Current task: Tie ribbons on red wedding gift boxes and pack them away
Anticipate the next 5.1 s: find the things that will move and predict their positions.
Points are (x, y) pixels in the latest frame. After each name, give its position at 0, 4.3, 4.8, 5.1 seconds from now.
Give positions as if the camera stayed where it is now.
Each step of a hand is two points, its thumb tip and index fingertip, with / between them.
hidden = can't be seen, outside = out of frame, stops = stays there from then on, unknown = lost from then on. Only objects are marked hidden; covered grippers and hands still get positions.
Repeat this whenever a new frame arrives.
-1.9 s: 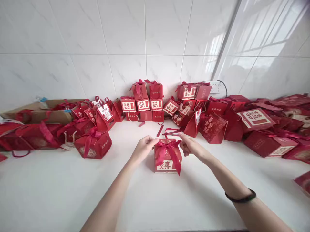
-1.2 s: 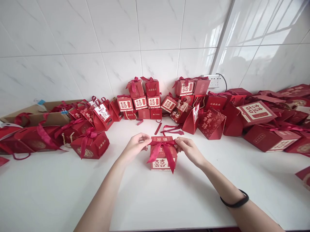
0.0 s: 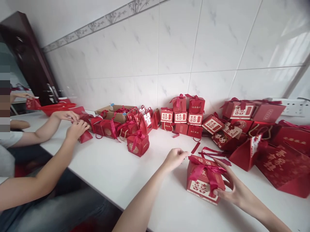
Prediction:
red faceted gift box with gold emblem, bow and cord handle: (139, 144) (170, 164) (180, 169) (204, 165)
left hand: (189, 153)/(185, 158) (182, 186)/(161, 159) (184, 161)/(176, 153) (202, 153)/(198, 148)
right hand: (212, 186)/(211, 159) outside (197, 158)/(194, 158) (220, 154)/(211, 154)

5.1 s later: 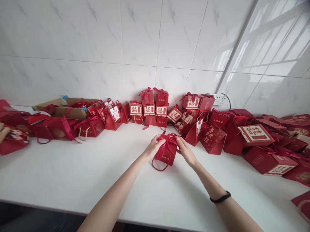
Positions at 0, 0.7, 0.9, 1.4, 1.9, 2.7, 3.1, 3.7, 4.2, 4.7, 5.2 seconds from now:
red faceted gift box with gold emblem, bow and cord handle: (167, 150) (172, 153) (171, 151) (168, 150) (167, 149) (167, 149) (166, 151) (164, 149) (165, 151) stops
left hand: (164, 140)/(163, 137) (168, 153)/(162, 140) (164, 148)/(159, 144) (163, 148)/(158, 148) (158, 143)/(155, 149) (159, 143)/(154, 147) (167, 148)/(157, 136) (162, 143)/(158, 138) (167, 149)/(159, 140) stops
right hand: (176, 138)/(172, 140) (182, 143)/(184, 149) (181, 143)/(184, 151) (178, 145)/(180, 152) (178, 147)/(182, 154) (178, 146)/(180, 153) (177, 146)/(178, 152) (172, 157)/(180, 163) (175, 167)/(179, 174) (176, 150)/(180, 158) (176, 150)/(181, 158)

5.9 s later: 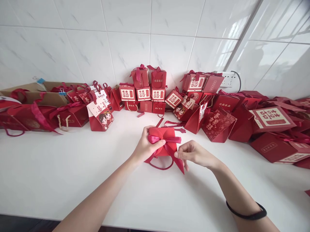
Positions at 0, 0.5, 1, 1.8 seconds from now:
right hand: (173, 156)/(182, 166) (175, 163)/(183, 166) (170, 158)/(172, 125) (170, 161)/(172, 126)

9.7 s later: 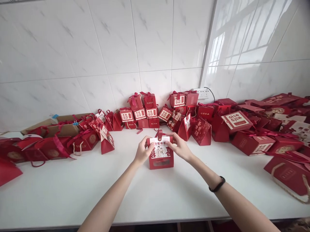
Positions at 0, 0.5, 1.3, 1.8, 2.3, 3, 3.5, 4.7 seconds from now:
red window gift box with white illustrated card and loop strap: (161, 153) (162, 154) (161, 152) (161, 152) (160, 153) (167, 142) (162, 148) (161, 154)
left hand: (155, 143)/(153, 144) (157, 145)/(155, 144) (158, 146)/(156, 143) (158, 146)/(155, 145) (158, 146)/(156, 145) (152, 148)/(152, 138) (161, 153)/(150, 136) (156, 148)/(155, 146)
right hand: (166, 141)/(167, 137) (163, 139)/(166, 129) (158, 132)/(157, 130) (160, 131)/(160, 129) (159, 134)/(162, 135) (171, 140)/(169, 140) (169, 143)/(163, 146) (165, 155)/(164, 144)

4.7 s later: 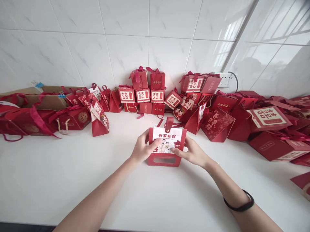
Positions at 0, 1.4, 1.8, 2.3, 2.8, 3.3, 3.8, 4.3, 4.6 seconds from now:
left hand: (162, 138)/(160, 135) (170, 137)/(165, 131) (170, 137)/(165, 134) (169, 138)/(165, 130) (168, 137)/(169, 135) (168, 136)/(173, 131) stops
right hand: (171, 148)/(171, 134) (174, 136)/(173, 134) (175, 136)/(175, 131) (176, 136)/(175, 137) (175, 137)/(172, 138) (176, 136)/(173, 137) (176, 134)/(175, 133) stops

